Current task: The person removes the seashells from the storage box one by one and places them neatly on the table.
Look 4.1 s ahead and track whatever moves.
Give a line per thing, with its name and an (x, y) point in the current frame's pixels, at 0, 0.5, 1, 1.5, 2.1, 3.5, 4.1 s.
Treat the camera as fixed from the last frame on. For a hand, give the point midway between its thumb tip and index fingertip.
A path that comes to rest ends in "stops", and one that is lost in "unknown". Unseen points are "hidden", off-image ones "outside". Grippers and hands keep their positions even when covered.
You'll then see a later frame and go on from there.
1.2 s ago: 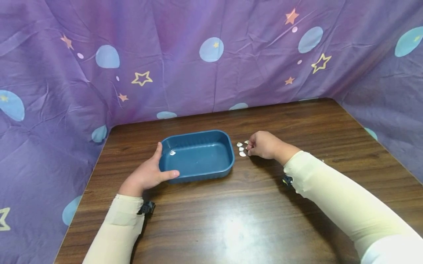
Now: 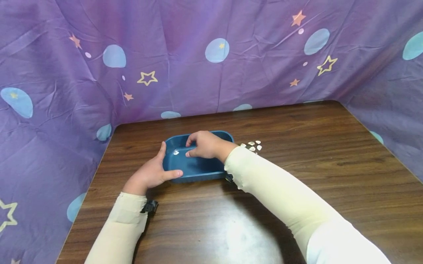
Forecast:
small white seashell: (176, 153) (176, 153) (176, 153) (181, 160) (184, 162) (195, 149) (250, 142)
right hand: (194, 151) (185, 155) (184, 157) (190, 159) (192, 161) (201, 149) (252, 141)

